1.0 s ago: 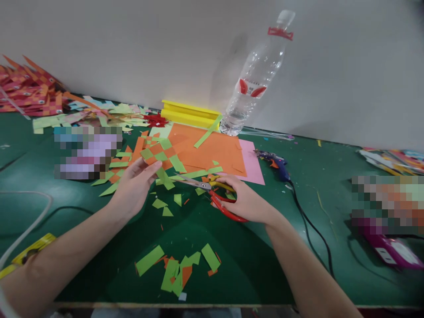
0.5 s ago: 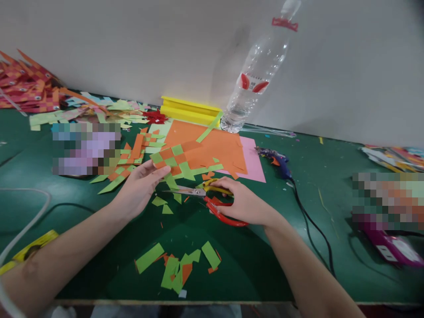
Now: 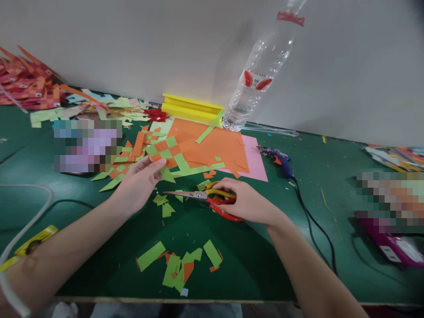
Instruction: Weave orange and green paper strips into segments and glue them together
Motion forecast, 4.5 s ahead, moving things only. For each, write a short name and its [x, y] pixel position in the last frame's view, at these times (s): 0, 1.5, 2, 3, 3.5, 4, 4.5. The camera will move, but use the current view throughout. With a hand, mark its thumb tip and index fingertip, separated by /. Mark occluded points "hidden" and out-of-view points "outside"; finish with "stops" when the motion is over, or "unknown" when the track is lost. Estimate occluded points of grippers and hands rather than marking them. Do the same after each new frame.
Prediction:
woven orange and green paper segment: [167, 157] [182, 177] [186, 184] [191, 206] [187, 198] [187, 193] [188, 193]
red and yellow handled scissors: [208, 197] [229, 165] [230, 167] [234, 168] stops
left hand: [166, 160]/[158, 160] [177, 176]/[176, 160] [182, 183]/[185, 166] [188, 189]/[187, 191] [186, 186]/[182, 183] [184, 182]/[182, 178] [185, 181]/[181, 180]
right hand: [220, 205]/[209, 193] [237, 169]/[236, 164] [226, 175]/[225, 169] [199, 199]/[199, 206] [198, 201]/[201, 207] [203, 195]/[203, 203] [208, 191]/[209, 198]

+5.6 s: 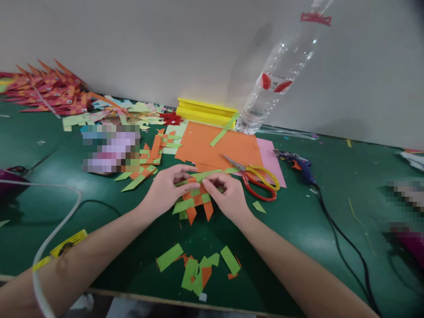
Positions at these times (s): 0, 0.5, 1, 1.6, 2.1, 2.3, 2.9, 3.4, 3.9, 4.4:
left hand: [201, 185]/[196, 173] [202, 186]/[199, 181] [201, 187]/[197, 183] [201, 185]/[197, 186] [200, 184]/[197, 188] [200, 184]/[197, 189] [197, 181]/[193, 184] [196, 177]/[190, 180] stops
right hand: [204, 181]/[204, 187] [206, 185]/[203, 178] [205, 184]/[204, 181] [203, 186]/[204, 191] [203, 187]/[204, 192] [202, 189]/[204, 193] [199, 195]/[200, 187] [200, 191]/[202, 184] stops

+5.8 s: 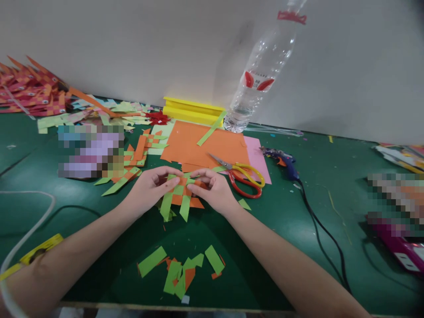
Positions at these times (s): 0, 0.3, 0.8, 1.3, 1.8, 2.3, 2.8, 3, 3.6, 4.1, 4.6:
woven orange and green paper segment: [179, 191] [180, 191] [193, 191] [195, 209] [182, 162] [189, 173] [191, 178] [187, 182] [183, 185] stops
jagged green paper offcuts: hidden hidden [163, 205] [163, 205] [163, 205] [163, 205] [163, 205] [140, 237] [116, 264] stops
left hand: [181, 179]/[181, 177] [181, 175]/[182, 180] [179, 194]/[188, 177] [185, 198]/[184, 206] [170, 170]/[161, 175] [180, 179]/[170, 184] [185, 185]/[177, 184] [188, 190]/[184, 182] [185, 185]/[182, 189] stops
right hand: [186, 187]/[189, 179] [188, 186]/[191, 180] [195, 181]/[197, 172] [190, 197]/[187, 184] [219, 161]/[203, 169] [191, 183]/[191, 179] [193, 183]/[197, 183] [191, 185]/[196, 187] [187, 190]/[189, 190] [189, 189]/[190, 191] [189, 187]/[190, 187]

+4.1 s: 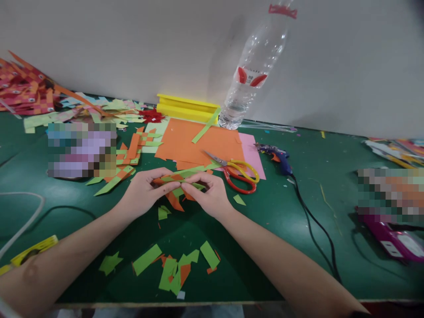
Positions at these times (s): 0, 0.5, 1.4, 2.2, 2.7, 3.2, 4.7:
woven orange and green paper segment: [178, 184] [178, 182] [173, 177] [183, 177] [183, 188] [180, 195] [184, 194]
left hand: [180, 183]/[177, 185] [181, 182]/[177, 185] [174, 174]/[169, 181] [173, 173]/[173, 168] [176, 178]/[177, 179] [181, 186]/[181, 183] [179, 182]/[181, 182]
right hand: [183, 186]/[185, 187] [183, 184]/[184, 184] [218, 162]/[217, 155] [189, 185]/[191, 189] [190, 186]/[192, 185] [188, 188]/[190, 191] [191, 187]/[187, 181]

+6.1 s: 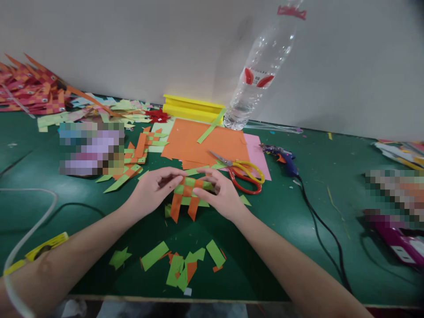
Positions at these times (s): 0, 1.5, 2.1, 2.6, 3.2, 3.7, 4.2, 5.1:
woven orange and green paper segment: [187, 192] [186, 183] [186, 183] [186, 184] [188, 194] [190, 200] [189, 204] [190, 205]
left hand: [182, 178]/[185, 178] [189, 196]/[181, 167] [184, 191]/[177, 175] [180, 180]/[179, 171] [185, 182]/[189, 176] [190, 187]/[191, 181] [191, 187]/[190, 188] [190, 187]/[192, 188]
right hand: [192, 193]/[195, 175] [206, 180]/[206, 186] [206, 180]/[204, 186] [207, 181]/[202, 179] [197, 186]/[196, 181] [195, 189]/[195, 193] [193, 192]/[196, 198] [194, 193]/[197, 198]

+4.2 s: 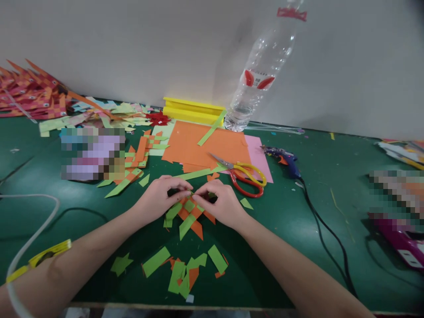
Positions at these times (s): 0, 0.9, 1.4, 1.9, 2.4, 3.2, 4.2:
woven orange and green paper segment: [190, 208] [191, 209] [190, 209] [197, 198] [196, 199] [196, 199] [195, 213]
left hand: [192, 192]/[191, 192] [191, 191]/[193, 192] [189, 190]/[192, 190] [185, 190]/[187, 188] [184, 193]/[190, 193] [192, 206]/[191, 191] [195, 202]/[194, 194]
right hand: [194, 197]/[197, 202] [195, 197]/[198, 202] [196, 195]/[200, 202] [205, 186]/[204, 182] [200, 192]/[198, 188] [199, 204]/[198, 186] [197, 199]/[192, 185]

